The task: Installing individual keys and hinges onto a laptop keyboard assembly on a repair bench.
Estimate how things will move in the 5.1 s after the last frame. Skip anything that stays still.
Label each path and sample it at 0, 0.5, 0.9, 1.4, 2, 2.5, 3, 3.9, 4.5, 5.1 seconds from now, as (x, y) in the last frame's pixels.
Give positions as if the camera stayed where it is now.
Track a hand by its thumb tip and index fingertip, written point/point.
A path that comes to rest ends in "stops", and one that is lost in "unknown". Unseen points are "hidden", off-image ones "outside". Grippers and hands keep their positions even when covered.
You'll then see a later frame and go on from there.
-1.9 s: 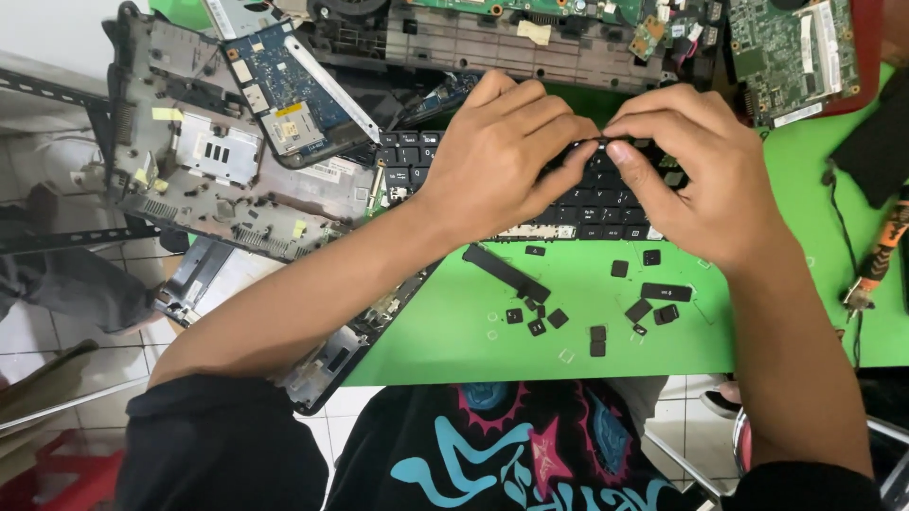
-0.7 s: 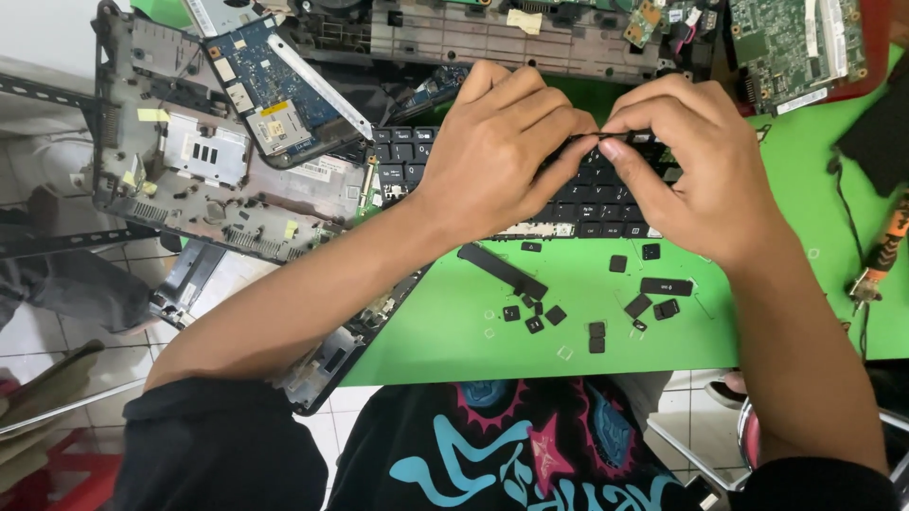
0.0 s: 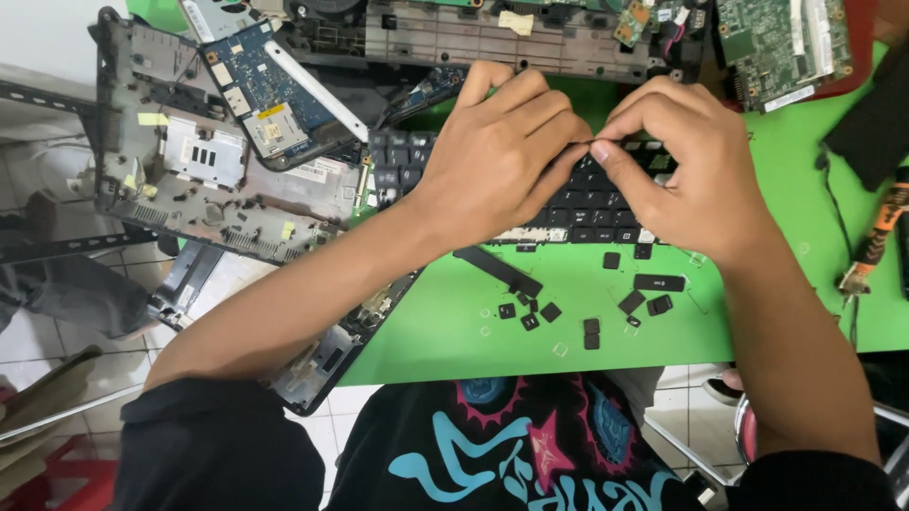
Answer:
black laptop keyboard: (534, 189) (540, 207) (538, 206) (536, 206) (535, 205) (536, 205) (538, 212) (543, 216) stops
small black keycap: (591, 142) (585, 160) (581, 154) (581, 153) (579, 150) (577, 150) (577, 157) stops
left hand: (588, 139)/(575, 136) (577, 161)/(565, 161) (576, 156)/(567, 153) (575, 156)/(566, 153) (574, 165)/(567, 152) (568, 158)/(565, 157) (566, 163)/(557, 164) (566, 163)/(572, 161) (568, 165)/(574, 158) (565, 171)/(565, 164)
right hand: (595, 143)/(608, 144) (591, 163)/(598, 160) (588, 158)/(591, 150) (588, 157)/(588, 152) (588, 157)/(588, 152) (586, 158)/(586, 153) (585, 165)/(588, 160) stops

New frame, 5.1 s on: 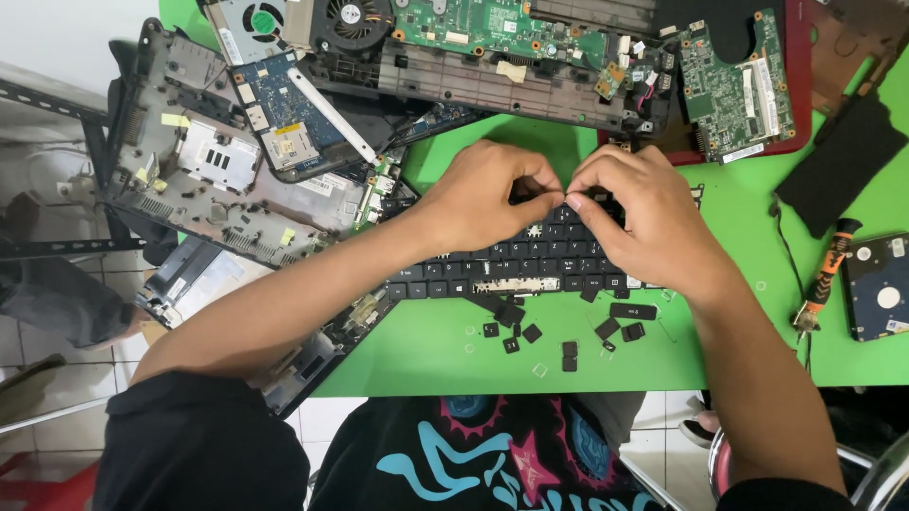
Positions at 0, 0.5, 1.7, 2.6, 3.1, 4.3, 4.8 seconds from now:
left hand: (555, 203)/(555, 197) (557, 201)/(558, 195) (555, 193)/(562, 194) (554, 191)/(558, 188) (555, 196)/(563, 193) (577, 207)/(578, 203) (571, 209)/(579, 202)
right hand: (574, 198)/(577, 197) (578, 196)/(576, 195) (600, 190)/(592, 183) (585, 188)/(580, 182) (587, 189)/(590, 197) (580, 201)/(584, 207) (596, 204)/(583, 207)

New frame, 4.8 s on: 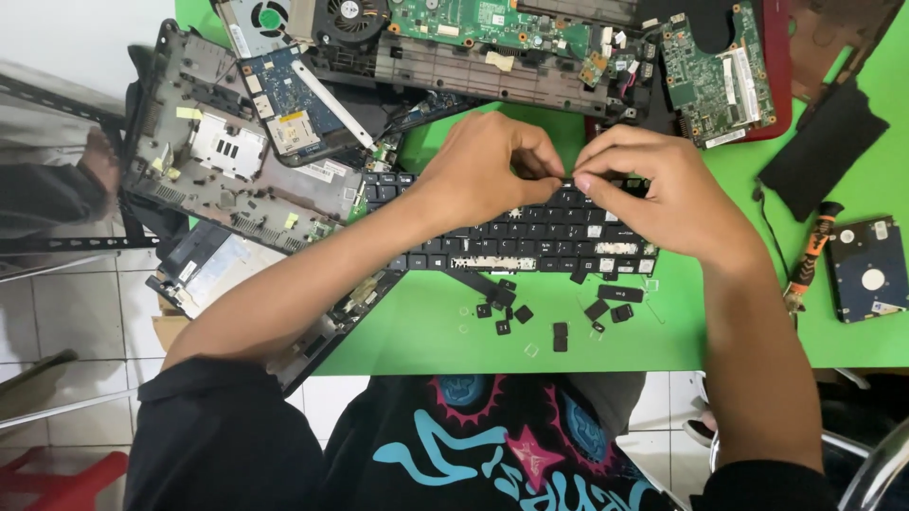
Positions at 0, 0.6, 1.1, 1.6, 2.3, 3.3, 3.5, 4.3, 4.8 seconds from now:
black laptop keyboard: (511, 223) (512, 224) (511, 227) (512, 228) (513, 232) (513, 232) (513, 233) (520, 231) (528, 205)
left hand: (556, 187)/(564, 181) (553, 190)/(560, 181) (554, 191)/(558, 185) (555, 192)/(560, 185) (555, 184)/(563, 182) (552, 194)/(558, 190) (550, 193)/(556, 191) (556, 200)/(554, 198) (561, 284)/(564, 265)
right hand: (580, 182)/(568, 186) (576, 181)/(573, 192) (580, 179)/(575, 195) (575, 185)/(576, 196) (574, 185)/(575, 196) (572, 192)/(573, 196) (573, 189)/(574, 196) (578, 190)/(585, 195) (601, 164)/(599, 168)

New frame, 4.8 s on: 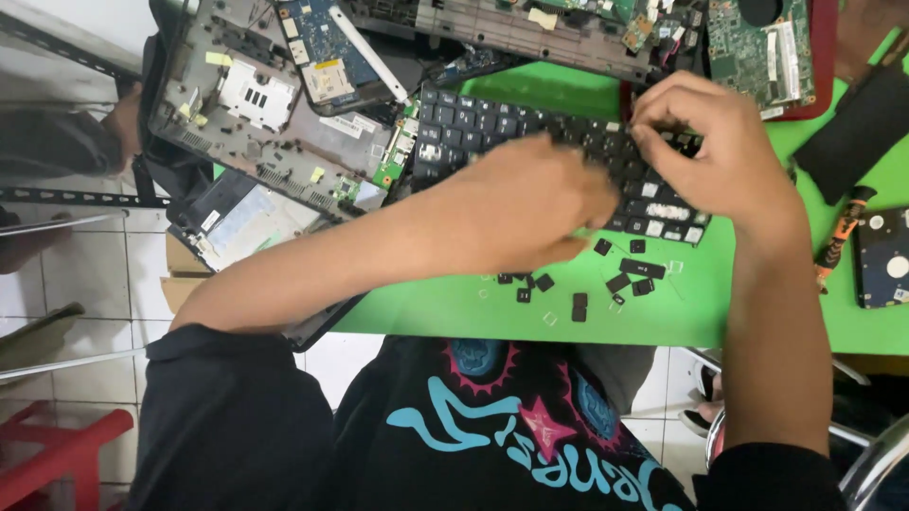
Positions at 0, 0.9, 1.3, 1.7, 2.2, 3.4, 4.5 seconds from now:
small black keycap: hidden (541, 261) (594, 184) (649, 107) (648, 108) (646, 113) (641, 112)
left hand: (590, 246)/(594, 228) (552, 267)/(551, 263) (614, 142)/(616, 148) (648, 116)/(652, 83) (638, 119)/(641, 92) (625, 119)/(622, 114) (638, 113)/(621, 102)
right hand: (637, 130)/(635, 133) (627, 131)/(626, 126) (649, 103)/(642, 103) (648, 112)/(653, 97) (658, 114)/(659, 103) (652, 116)/(664, 118) (646, 118)/(643, 110)

